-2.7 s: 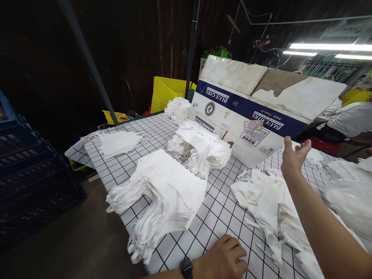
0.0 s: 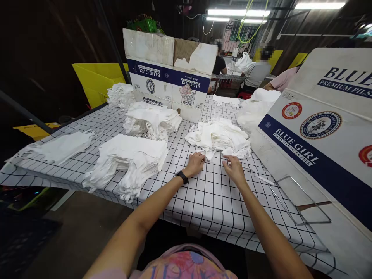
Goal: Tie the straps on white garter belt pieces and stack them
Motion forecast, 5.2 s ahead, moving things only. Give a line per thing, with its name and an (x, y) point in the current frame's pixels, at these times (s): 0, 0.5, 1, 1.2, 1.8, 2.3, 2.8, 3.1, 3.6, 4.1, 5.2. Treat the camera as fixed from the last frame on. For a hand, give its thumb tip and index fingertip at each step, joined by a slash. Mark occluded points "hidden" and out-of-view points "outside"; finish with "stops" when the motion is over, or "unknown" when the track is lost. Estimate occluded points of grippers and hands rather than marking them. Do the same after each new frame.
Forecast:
white garter belt piece: hidden (217, 148) (217, 157) (223, 165) (221, 182) (214, 186) (214, 185) (211, 184) (209, 186) (212, 188) (214, 157)
left hand: (202, 161)/(205, 163) (205, 169)/(208, 171) (215, 165)/(210, 155) (219, 169)/(214, 155) (198, 156)/(193, 157) (199, 176)/(198, 163) (190, 170)/(194, 166) (191, 167)/(195, 164) (196, 163)/(197, 159) (190, 169)/(197, 167) (174, 140)/(177, 137)
right hand: (224, 161)/(222, 157) (210, 146)/(208, 145) (227, 153)/(226, 154) (236, 158)/(234, 157) (235, 156)/(234, 155) (227, 168)/(228, 165) (235, 172)/(235, 166) (206, 187)/(209, 179) (225, 175)/(223, 176) (234, 175)/(233, 174) (250, 156)/(251, 150)

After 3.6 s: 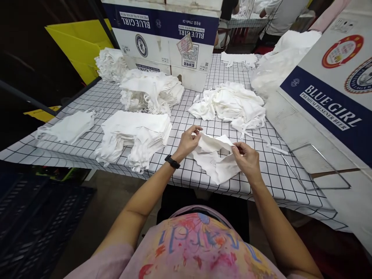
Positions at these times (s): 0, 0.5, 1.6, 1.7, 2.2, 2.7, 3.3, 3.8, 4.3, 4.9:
white garter belt piece: (215, 157) (219, 159) (222, 126) (226, 116) (163, 125) (193, 128) (195, 118) (213, 105) (229, 106) (238, 103)
left hand: (201, 134)/(203, 130) (195, 141)/(202, 139) (173, 107)/(176, 104) (173, 101)/(176, 96) (179, 92)/(189, 89) (184, 89)/(197, 87) (157, 71)/(162, 63) (164, 74)/(168, 66) (179, 76)/(172, 77) (183, 82)/(173, 80)
right hand: (233, 145)/(231, 146) (243, 146)/(242, 145) (268, 120)/(269, 115) (278, 110)/(280, 106) (242, 105)/(240, 102) (188, 123)/(193, 123) (230, 129)/(231, 131) (260, 108)/(262, 111) (282, 97)/(288, 91) (306, 87)/(315, 82)

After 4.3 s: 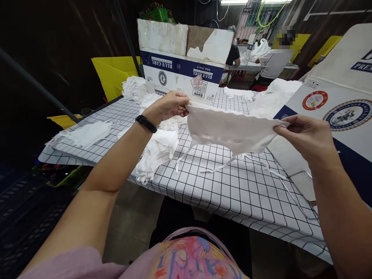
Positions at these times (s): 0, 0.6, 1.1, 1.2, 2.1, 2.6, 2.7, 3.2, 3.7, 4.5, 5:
white garter belt piece: (231, 130) (239, 129) (268, 141) (306, 171) (211, 174) (213, 173) (214, 172) (214, 172) (210, 171) stops
left hand: (195, 106)/(190, 106) (197, 110)/(191, 108) (189, 108)/(193, 106) (183, 114)/(189, 113) (183, 152)/(186, 151) (192, 157)/(195, 153) (191, 157)/(194, 152) (210, 173)/(215, 168) (236, 194)/(240, 182) stops
right hand: (272, 128)/(277, 124) (288, 123)/(295, 120) unknown

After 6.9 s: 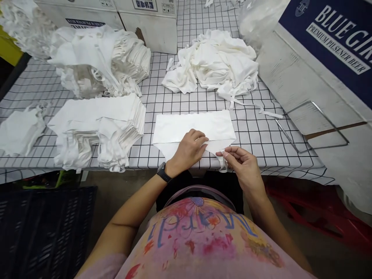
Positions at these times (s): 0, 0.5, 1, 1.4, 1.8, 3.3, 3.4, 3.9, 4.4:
left hand: (207, 144)/(210, 143) (213, 151)/(214, 153) (208, 138)/(206, 141) (208, 136)/(208, 139) (210, 137)/(208, 141) (209, 137)/(207, 142) (210, 138)/(208, 142) (163, 161)/(166, 163) (170, 172)/(171, 174)
right hand: (222, 152)/(223, 152) (214, 151)/(214, 153) (215, 141)/(216, 146) (212, 138)/(214, 145) (212, 135)/(214, 142) (216, 148)/(217, 148) (223, 158)/(223, 156) (205, 183)/(201, 182) (169, 176)/(173, 177)

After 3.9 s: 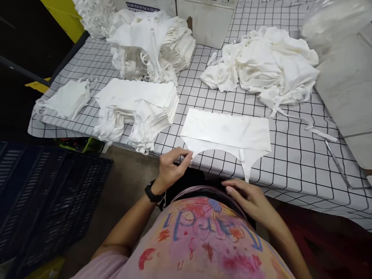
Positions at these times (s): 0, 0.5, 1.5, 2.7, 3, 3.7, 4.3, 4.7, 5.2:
left hand: (192, 155)/(193, 157) (190, 166)/(189, 168) (193, 167)/(189, 177) (203, 136)/(206, 137) (206, 136)/(207, 137) (208, 137)/(206, 141) (209, 138)/(205, 145) (208, 140)/(205, 145) (202, 140)/(203, 141)
right hand: (227, 188)/(221, 185) (188, 170)/(189, 173) (222, 187)/(214, 176) (208, 145)/(208, 151) (208, 139)/(209, 147) (209, 137)/(211, 144) (205, 138)/(211, 147) (206, 139)/(211, 148) (204, 148)/(210, 156)

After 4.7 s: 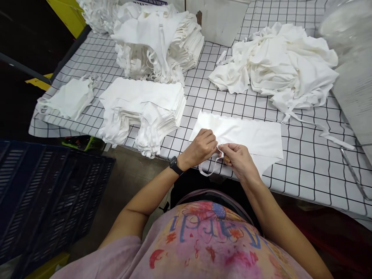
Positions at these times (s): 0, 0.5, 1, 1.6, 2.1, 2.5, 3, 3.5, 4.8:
white garter belt piece: (238, 142) (243, 148) (241, 147) (233, 142) (230, 140) (231, 140) (232, 141) (235, 141) (241, 130)
left hand: (218, 145)/(214, 150) (212, 145)/(212, 146) (187, 141)/(196, 137) (189, 140)/(195, 137) (195, 117)/(200, 112) (198, 114)/(199, 106) (194, 116)/(198, 116) (193, 114)/(200, 110) (205, 105)/(207, 105)
right hand: (217, 145)/(221, 154) (215, 154)/(220, 162) (225, 175)/(222, 168) (270, 160)/(266, 150) (272, 129)/(275, 130) (270, 128)/(275, 125) (276, 125)/(280, 126) (278, 127)/(280, 120) unknown

